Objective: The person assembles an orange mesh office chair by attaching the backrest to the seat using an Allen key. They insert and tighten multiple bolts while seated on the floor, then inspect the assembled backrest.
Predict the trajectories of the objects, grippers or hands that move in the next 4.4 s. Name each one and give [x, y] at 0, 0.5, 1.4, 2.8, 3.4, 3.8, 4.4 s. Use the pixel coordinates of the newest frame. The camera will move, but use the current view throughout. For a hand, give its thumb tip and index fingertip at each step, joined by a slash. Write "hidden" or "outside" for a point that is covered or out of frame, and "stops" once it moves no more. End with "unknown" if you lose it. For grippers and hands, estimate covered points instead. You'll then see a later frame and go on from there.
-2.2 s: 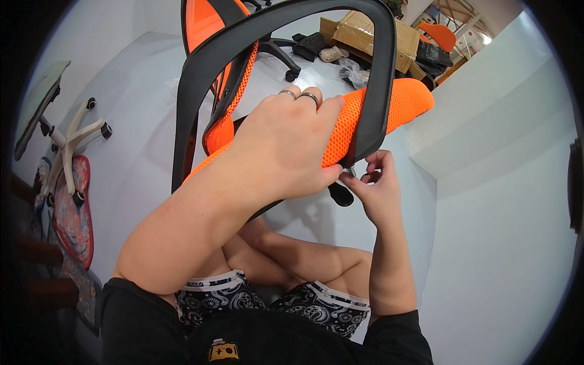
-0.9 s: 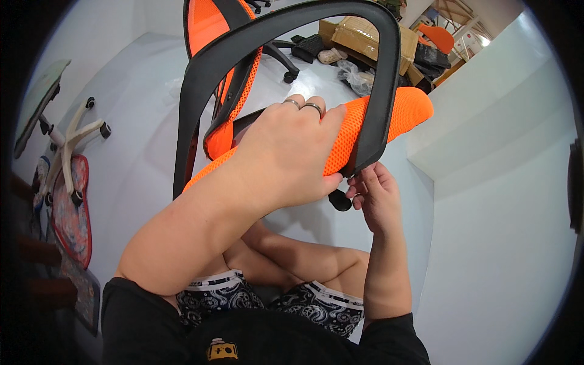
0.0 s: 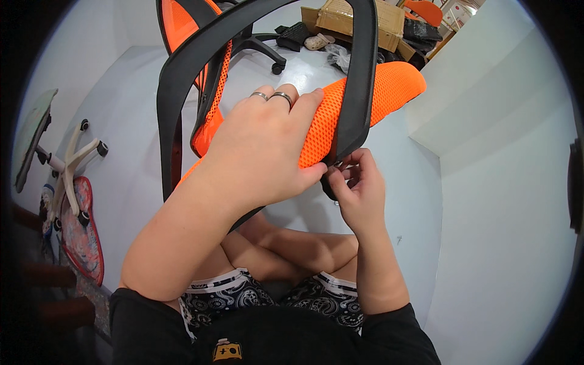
orange mesh office chair with black armrests: [260, 108] [257, 106] [255, 117] [247, 112] [248, 108] [254, 92] [307, 98]
silver bolt: [337, 166] [336, 164] hidden hidden hidden [361, 170] hidden
left hand: [308, 160]/[316, 93] [307, 159]/[315, 92] [329, 166]/[310, 119] [326, 158]/[299, 118] [322, 157]/[297, 110] [313, 143]/[291, 100] [309, 150]/[288, 102]
right hand: [330, 166]/[340, 166] [338, 163]/[346, 157] [343, 164]/[347, 163] [339, 156]/[332, 163] [327, 161]/[343, 165] [373, 167]/[373, 163] [436, 328]/outside

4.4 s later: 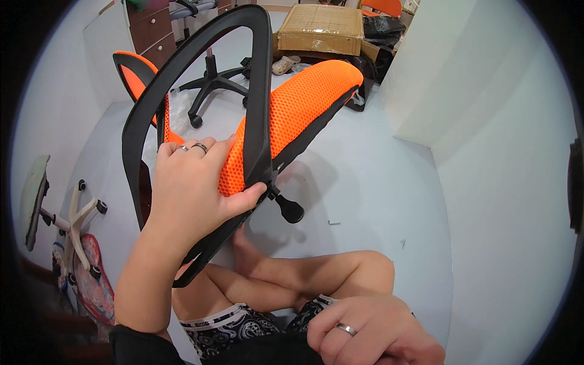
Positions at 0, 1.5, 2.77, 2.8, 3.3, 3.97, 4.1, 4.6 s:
orange mesh office chair with black armrests: [239, 141] [232, 144] [229, 158] [231, 158] [224, 205] [284, 193] [286, 190] [294, 188]
left hand: [253, 190]/[223, 150] [252, 184]/[222, 143] [247, 195]/[225, 151] [248, 197]/[226, 150] [317, 235]/[292, 185] [353, 270]/[348, 237] [353, 269]/[349, 239] [371, 282]/[375, 255]
right hand: outside outside [317, 213]/[318, 204] [321, 221]/[320, 212] [326, 252]/[297, 221] [360, 272]/[332, 251] [358, 270]/[330, 249] [358, 265]/[333, 246]

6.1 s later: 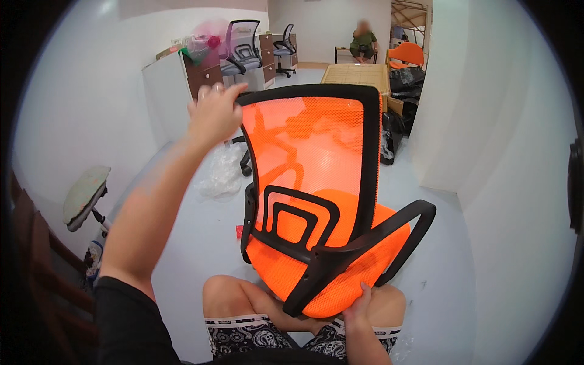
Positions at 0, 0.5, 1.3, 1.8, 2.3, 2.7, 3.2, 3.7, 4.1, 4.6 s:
orange mesh office chair with black armrests: [324, 214] [325, 216] [325, 214] [326, 215] [322, 216] [321, 225] [327, 224] [332, 221] [344, 243] [353, 257]
left hand: [230, 108]/[240, 85] [229, 90]/[247, 76] [223, 87]/[231, 78] [219, 95]/[232, 79] [222, 98]/[228, 90] [252, 273]/[240, 266] [281, 272]/[289, 274] [304, 289]/[311, 286] [335, 310]/[342, 308] [342, 326]/[349, 333]
right hand: [362, 283]/[354, 271] [359, 283]/[353, 272] [360, 283]/[352, 272] [362, 283]/[353, 273] [359, 283]/[352, 271] [356, 281]/[347, 273] [372, 280]/[365, 272] [410, 276]/[399, 268] [435, 275]/[426, 268] [432, 287]/[422, 281]

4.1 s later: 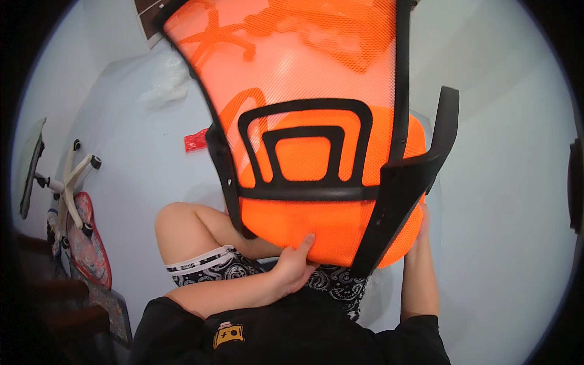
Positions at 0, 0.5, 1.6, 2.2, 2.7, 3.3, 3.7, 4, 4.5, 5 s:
orange mesh office chair with black armrests: [315, 151] [324, 168] [346, 180] [343, 192] [345, 187] [345, 166] [339, 158] [338, 151] [338, 150] [342, 148]
left hand: [309, 235]/[315, 230] [318, 254]/[325, 259] [383, 190]/[409, 167] [385, 205]/[420, 187] [406, 231]/[432, 190] [420, 212]/[425, 189] [416, 203]/[418, 177] [421, 206]/[421, 178] [426, 210]/[429, 186] [424, 205]/[425, 182]
right hand: [416, 201]/[406, 190] [411, 213]/[399, 204] [400, 209]/[388, 200] [403, 210]/[395, 202] [404, 206]/[402, 199] [414, 208]/[393, 196] [413, 205]/[392, 193] [413, 211]/[395, 196] [417, 215]/[405, 198] [410, 222]/[432, 205]

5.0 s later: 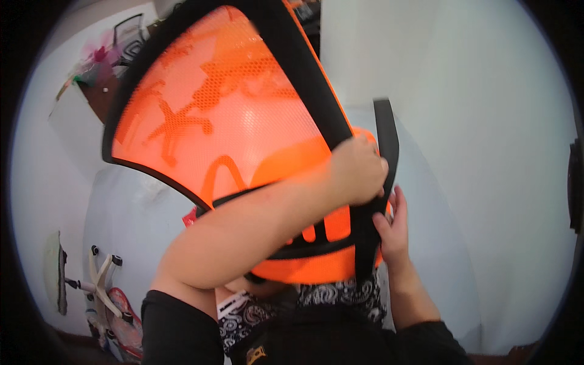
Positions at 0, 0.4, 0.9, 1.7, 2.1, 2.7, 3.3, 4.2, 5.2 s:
orange mesh office chair with black armrests: [283, 182] [299, 198] [285, 203] [244, 198] [235, 194] [255, 199] [259, 207] [279, 208] [265, 207]
left hand: [377, 193]/[365, 173] [370, 185]/[363, 162] [367, 179]/[345, 158] [266, 237]/[285, 231] [240, 224]/[260, 214] [258, 232]/[278, 224] [260, 233]/[277, 224] [288, 247]/[296, 241] [294, 233]/[317, 228]
right hand: [373, 214]/[396, 186] [371, 206]/[360, 196] [358, 192]/[346, 191] [306, 144]/[308, 154] [285, 146]/[291, 156] [326, 177]/[327, 173] [336, 167]/[331, 173] [381, 187]/[371, 184] [352, 179]/[341, 180]

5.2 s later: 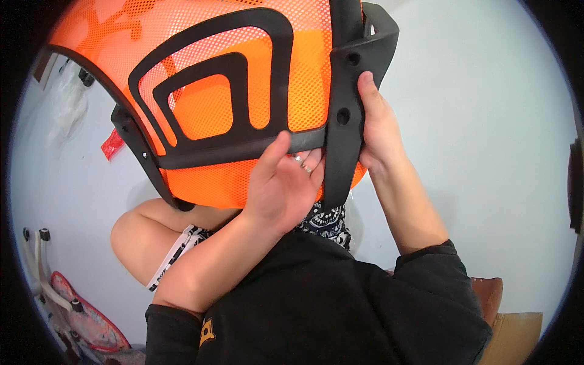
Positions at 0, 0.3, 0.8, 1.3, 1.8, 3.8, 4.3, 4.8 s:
orange mesh office chair with black armrests: [233, 96] [230, 105] [231, 109] [231, 109] [231, 107] [69, 210] [89, 189] [84, 198]
left hand: [279, 132]/[309, 127] [298, 129]/[315, 129] [301, 132]/[317, 132] [301, 133]/[316, 131] [296, 133]/[312, 134] [66, 305]/[55, 281] [67, 285]/[60, 260] [125, 201]/[143, 168]
right hand: [369, 72]/[337, 75] [366, 79]/[339, 85] [373, 83]/[344, 87] [366, 87]/[341, 89] [364, 85]/[337, 87] [146, 101]/[134, 111] [165, 110]/[154, 118] [158, 113]/[152, 121]

